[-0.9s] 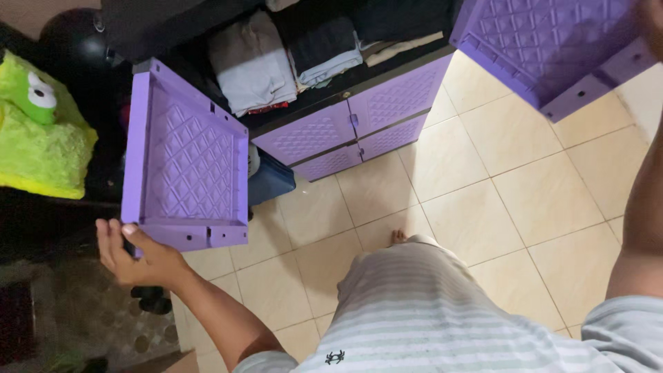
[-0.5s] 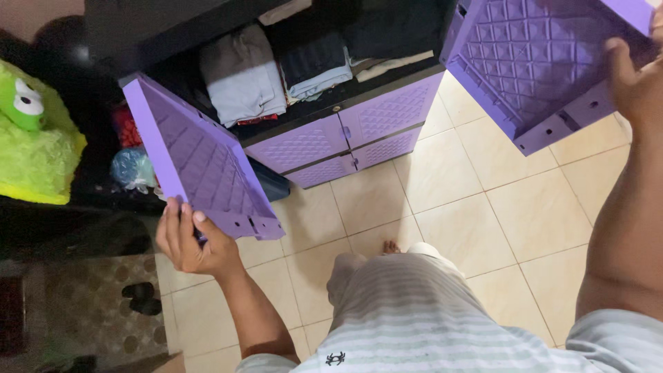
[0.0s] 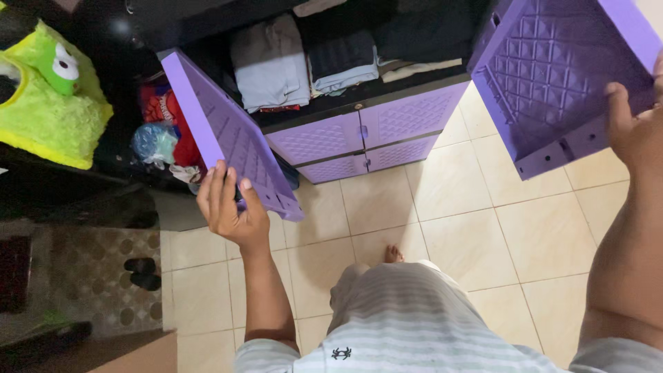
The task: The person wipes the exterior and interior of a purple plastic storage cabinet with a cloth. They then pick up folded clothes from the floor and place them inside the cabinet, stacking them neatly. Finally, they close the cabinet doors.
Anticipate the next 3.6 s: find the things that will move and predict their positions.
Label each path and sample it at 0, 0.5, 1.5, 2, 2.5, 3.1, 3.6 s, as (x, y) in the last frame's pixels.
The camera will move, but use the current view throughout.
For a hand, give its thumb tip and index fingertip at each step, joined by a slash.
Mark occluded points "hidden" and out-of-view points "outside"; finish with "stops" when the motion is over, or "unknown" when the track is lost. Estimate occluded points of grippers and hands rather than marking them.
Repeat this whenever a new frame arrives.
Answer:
purple plastic cabinet door: (230, 140) (246, 130) (256, 125) (262, 121) (269, 126) (268, 114) (268, 114)
purple plastic cabinet door: (565, 79) (519, 81) (471, 54) (481, 76) (476, 87) (469, 76) (469, 76)
left hand: (242, 178)/(232, 168) (295, 152)/(279, 136) (355, 87)/(336, 56) (374, 77)/(361, 44) (369, 79)/(364, 49) (344, 175)/(339, 162) (286, 322)/(289, 176)
right hand: (620, 99)/(653, 75) (518, 109)/(540, 83) (373, 81)/(382, 38) (377, 77)/(383, 39) (375, 86)/(381, 55) (418, 157)/(442, 117) outside

